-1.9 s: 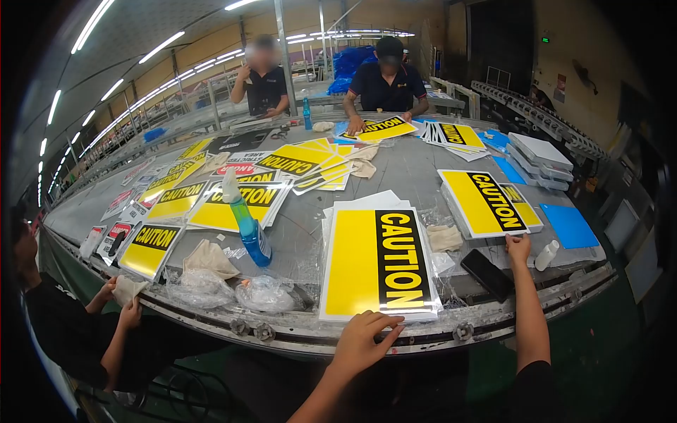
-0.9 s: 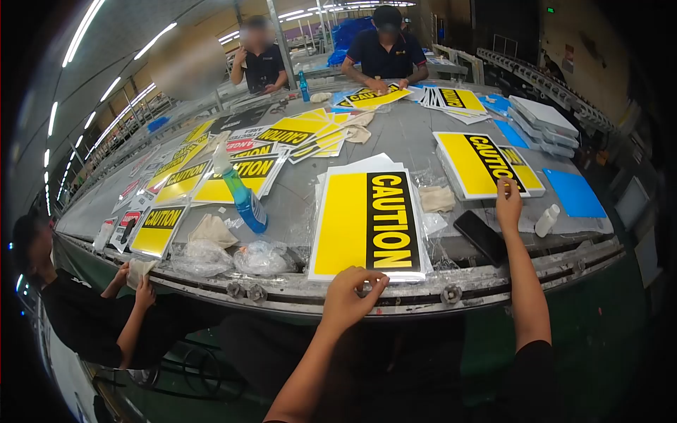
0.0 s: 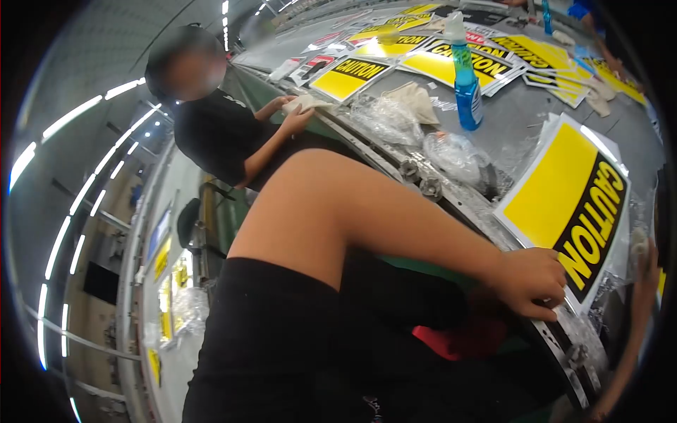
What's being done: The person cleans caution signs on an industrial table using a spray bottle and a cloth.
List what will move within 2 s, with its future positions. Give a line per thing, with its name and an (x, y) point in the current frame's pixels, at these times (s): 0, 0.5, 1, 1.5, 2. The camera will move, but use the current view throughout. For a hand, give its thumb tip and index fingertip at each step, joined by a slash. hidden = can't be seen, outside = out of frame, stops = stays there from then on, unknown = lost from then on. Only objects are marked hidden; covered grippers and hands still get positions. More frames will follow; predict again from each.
beige cloth: (639, 250) (633, 249) (645, 259) (622, 283) (619, 292)
left hand: (544, 323)/(537, 305) (542, 306)/(538, 282) (561, 325)/(547, 318) (579, 334)/(565, 327) (603, 300)/(599, 275)
right hand: (645, 258)/(650, 246) (639, 260)/(646, 239) (653, 255)/(657, 233) (632, 270)/(631, 255) (627, 293)/(627, 271)

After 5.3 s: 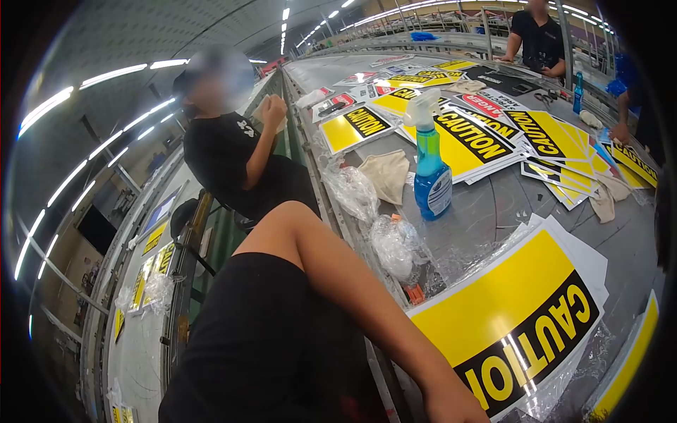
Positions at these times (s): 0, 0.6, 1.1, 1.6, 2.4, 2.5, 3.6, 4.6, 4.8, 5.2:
blue spray bottle: (429, 163) (429, 163) (429, 163) (429, 163) (429, 163) (429, 163) (434, 173) (386, 306) (373, 316) (386, 317)

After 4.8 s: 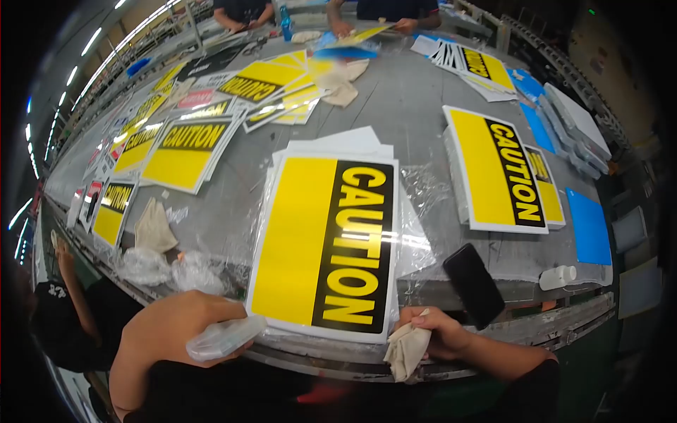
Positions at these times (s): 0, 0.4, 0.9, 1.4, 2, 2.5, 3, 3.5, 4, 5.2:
beige cloth: (407, 349) (408, 348) (409, 342) (378, 202) (320, 273) (322, 186) (285, 178) (282, 173) (264, 222) hidden
blue spray bottle: (222, 338) (231, 330) (151, 226) (161, 202) (154, 205) stops
left hand: (244, 353)/(243, 334) (252, 328)/(236, 313) (137, 175)/(141, 170) (148, 159)/(145, 146) (87, 262)/(85, 223) (207, 251)/(210, 246) (225, 265)/(229, 259) (235, 282)/(239, 278) (102, 403)/(131, 373) (224, 267)/(232, 268)
right hand: (414, 319)/(410, 333) (415, 319)/(412, 333) (426, 310)/(409, 322) (381, 221)/(384, 199) (342, 278)/(319, 261) (329, 209)/(315, 194) (298, 213)/(286, 202) (292, 201)/(279, 193) (279, 230)/(267, 226) (296, 164)/(301, 160)

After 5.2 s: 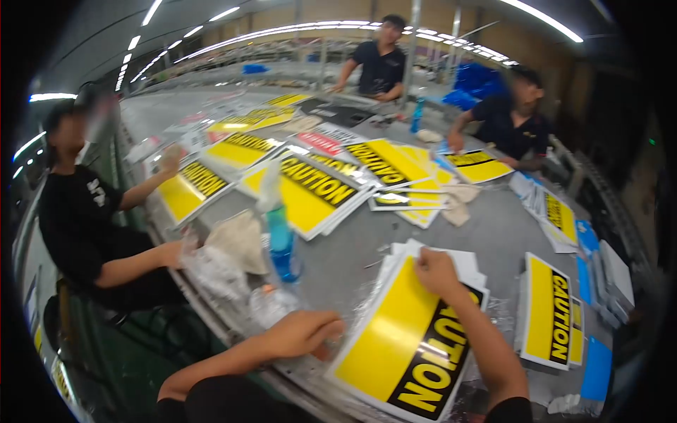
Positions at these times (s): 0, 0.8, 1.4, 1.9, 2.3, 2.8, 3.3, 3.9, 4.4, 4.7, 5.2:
beige cloth: hidden hidden hidden hidden hidden (404, 310) (385, 348) hidden hidden hidden hidden
left hand: (339, 329)/(340, 331) (344, 346)/(337, 358) (340, 333)/(342, 329) (331, 327)/(333, 350) (324, 327)/(322, 357) (325, 326)/(319, 357) (329, 326)/(321, 357) (332, 328)/(323, 357) (323, 333)/(319, 361) (312, 368)/(346, 392) outside
right hand: (417, 264)/(421, 262) (402, 314)/(407, 311) (355, 374)/(358, 368) (363, 342)/(367, 339) (424, 269)/(429, 269) (404, 312)/(412, 313) (385, 351)/(393, 353) (421, 272)/(424, 273) (367, 369)/(373, 365) (414, 295)/(422, 294) (415, 288)/(422, 286)

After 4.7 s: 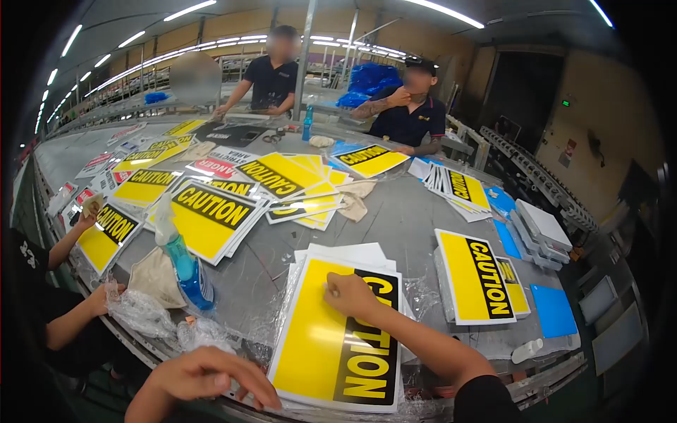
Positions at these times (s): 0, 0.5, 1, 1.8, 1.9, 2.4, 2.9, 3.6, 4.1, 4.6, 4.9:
beige cloth: hidden hidden hidden hidden hidden (306, 367) (284, 351) (312, 363) (314, 363) (317, 374) (319, 380)
left hand: (222, 375)/(269, 395) outside unknown
right hand: (324, 295)/(332, 293) (324, 288)/(331, 285) (324, 288)/(330, 285) (324, 287)/(330, 285) (325, 287)/(331, 283) (304, 366)/(309, 361) (294, 357)/(297, 355) (318, 361)/(322, 358) (316, 362)/(324, 361) (303, 350)/(304, 348) (289, 348)/(288, 344)

